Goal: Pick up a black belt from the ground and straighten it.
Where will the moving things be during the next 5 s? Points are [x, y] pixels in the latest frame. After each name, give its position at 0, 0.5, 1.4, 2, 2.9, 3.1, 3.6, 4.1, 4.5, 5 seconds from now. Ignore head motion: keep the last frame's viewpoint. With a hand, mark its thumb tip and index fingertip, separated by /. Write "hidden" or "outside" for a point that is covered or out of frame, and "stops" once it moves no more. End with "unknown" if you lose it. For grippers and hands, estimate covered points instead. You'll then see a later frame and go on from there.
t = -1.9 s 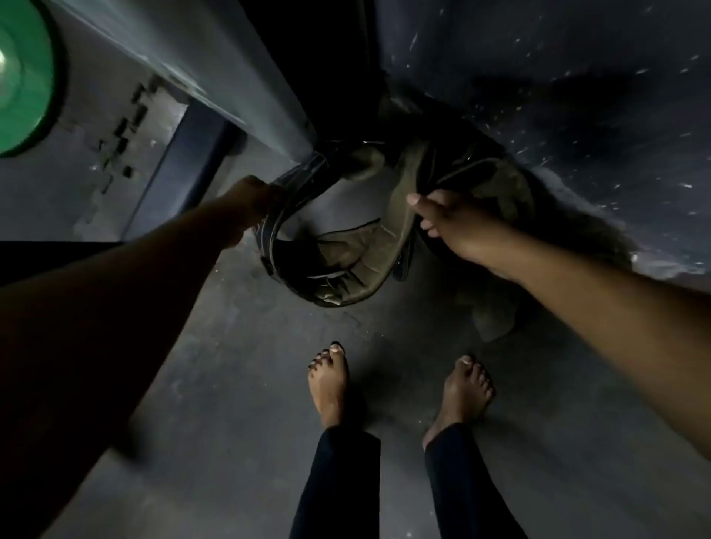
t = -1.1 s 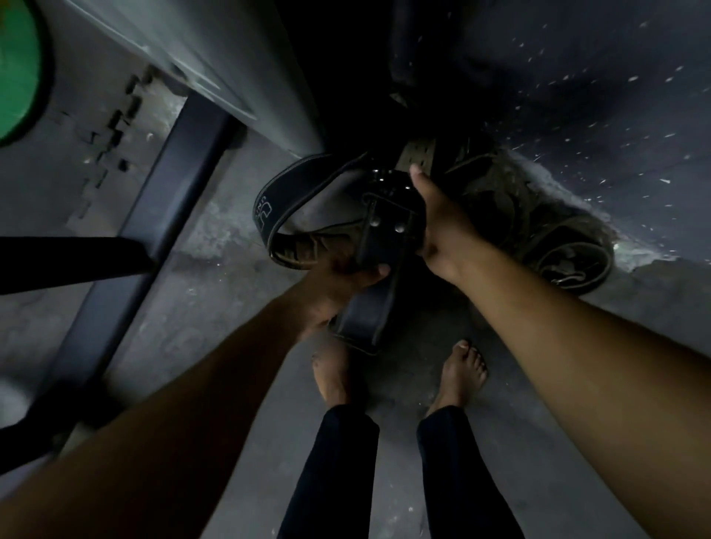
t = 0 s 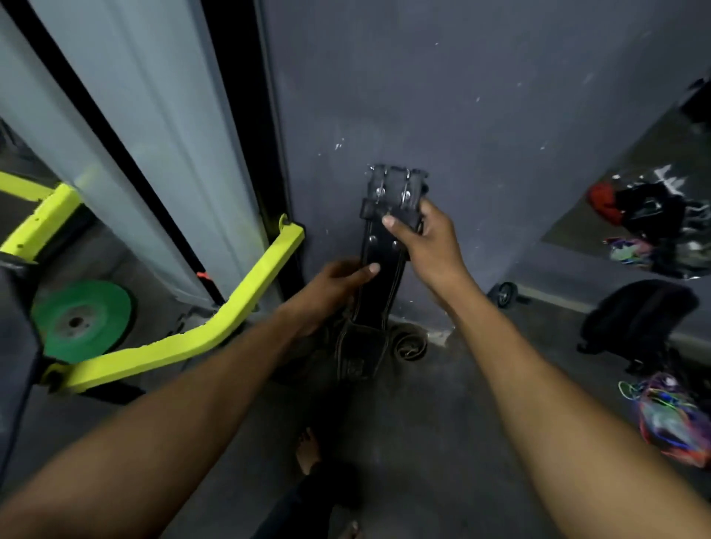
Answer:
black leather USI weightlifting belt: [372, 306] [460, 292] [344, 220] [341, 205] [420, 137] [415, 158] [363, 222] [344, 176] [319, 221] [339, 210]
left hand: [381, 270]/[383, 277] [427, 306]/[432, 289] outside outside/[441, 12] [438, 176]/[450, 142] [378, 277]/[384, 247] outside unknown
right hand: [385, 220]/[389, 205] outside outside outside unknown

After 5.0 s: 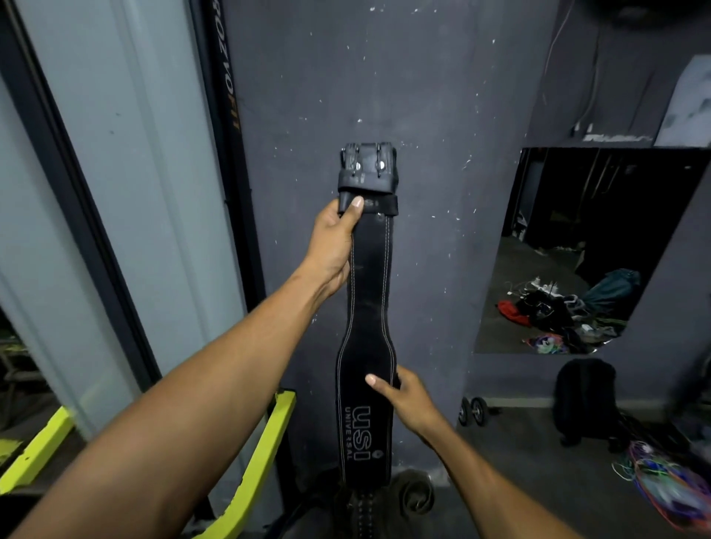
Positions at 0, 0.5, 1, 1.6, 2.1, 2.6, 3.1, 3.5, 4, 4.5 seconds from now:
black leather USI weightlifting belt: [367, 347] [367, 362] [374, 376] [405, 319] [377, 245] [321, 195] [310, 155] [323, 143] [311, 148] [312, 155]
left hand: [363, 206]/[371, 206] [383, 235]/[390, 230] [363, 245]/[358, 213] [383, 170]/[380, 147] [347, 105]/[360, 112] [303, 18]/[319, 37] outside outside outside/[295, 27] [303, 114]/[309, 126]
right hand: [368, 374]/[366, 365] [420, 199]/[390, 209] [392, 191]/[376, 201] [405, 153]/[397, 176] [368, 96]/[367, 110] [340, 10]/[354, 43] outside outside outside/[321, 6] [314, 112]/[318, 124]

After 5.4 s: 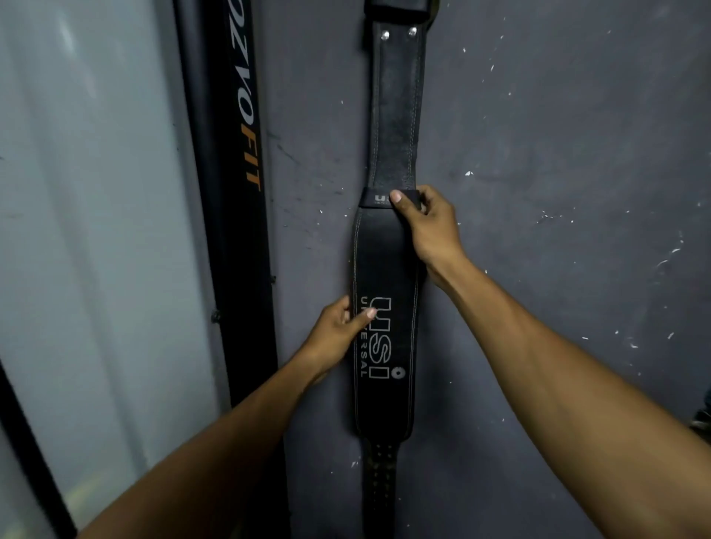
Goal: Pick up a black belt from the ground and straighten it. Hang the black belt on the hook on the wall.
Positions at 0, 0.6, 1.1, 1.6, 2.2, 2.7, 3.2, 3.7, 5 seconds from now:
black leather USI weightlifting belt: [388, 239] [383, 239] [380, 252] [384, 264] [378, 285] stops
left hand: [373, 312]/[378, 302] [365, 253]/[373, 258] [371, 335]/[373, 327] [368, 385]/[373, 379] [366, 521]/[356, 524] outside outside outside outside
right hand: [394, 195]/[395, 199] [393, 278]/[391, 271] [380, 339]/[382, 325] [388, 361]/[386, 350] [414, 512]/[419, 524] outside outside outside outside

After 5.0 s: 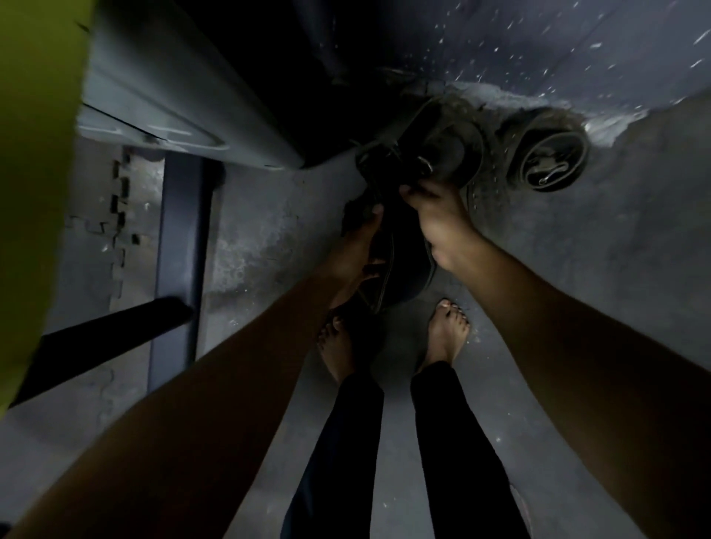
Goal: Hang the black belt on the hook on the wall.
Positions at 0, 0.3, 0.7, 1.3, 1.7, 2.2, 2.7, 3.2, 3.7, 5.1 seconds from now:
left hand: [381, 205]/[391, 217] [372, 186]/[398, 199] unknown
right hand: [403, 189]/[396, 188] [407, 241]/[425, 227] unknown

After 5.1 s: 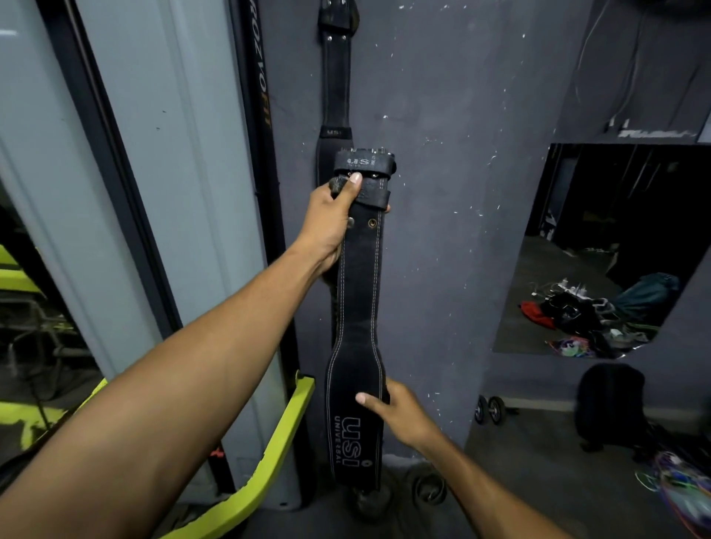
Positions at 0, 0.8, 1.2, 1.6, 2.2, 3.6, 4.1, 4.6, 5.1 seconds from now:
black leather USI weightlifting belt: [357, 350] [371, 378] [405, 376] [431, 370] [413, 333] [395, 152] [376, 126] [374, 129] [374, 140]
left hand: [361, 180]/[374, 190] [385, 237]/[396, 235] [404, 228]/[390, 209] [409, 197]/[413, 189] [394, 156]/[409, 166] outside/[375, 19] outside outside [372, 45]/[371, 54]
right hand: [358, 396]/[354, 376] [407, 204]/[399, 220] [423, 193]/[413, 207] [446, 183]/[456, 166] [437, 158]/[435, 155] outside/[410, 8] outside outside [382, 31]/[384, 48]

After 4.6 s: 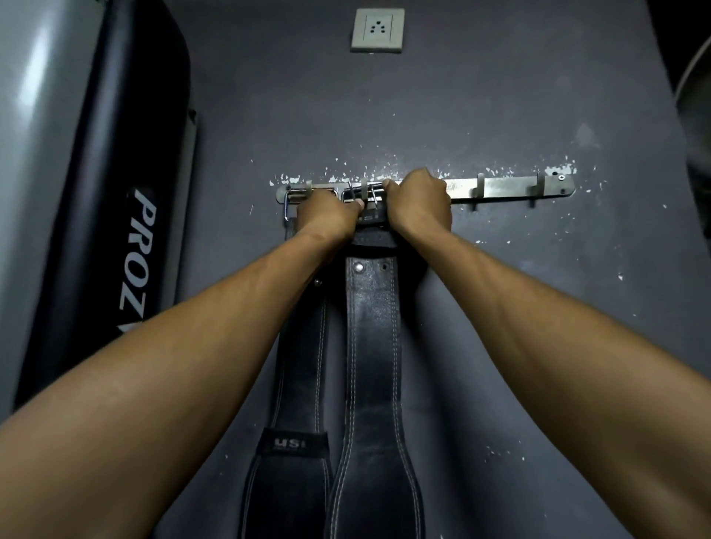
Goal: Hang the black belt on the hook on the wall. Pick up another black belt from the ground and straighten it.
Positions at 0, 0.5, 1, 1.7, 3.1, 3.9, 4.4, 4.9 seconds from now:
black leather USI weightlifting belt: [373, 411] [377, 442] [366, 462] [357, 489] outside outside hidden hidden
left hand: [361, 196]/[340, 210] [368, 289]/[366, 303] [364, 416]/[372, 445] outside unknown
right hand: [391, 177]/[400, 195] [385, 270]/[389, 293] [382, 393]/[407, 433] outside unknown

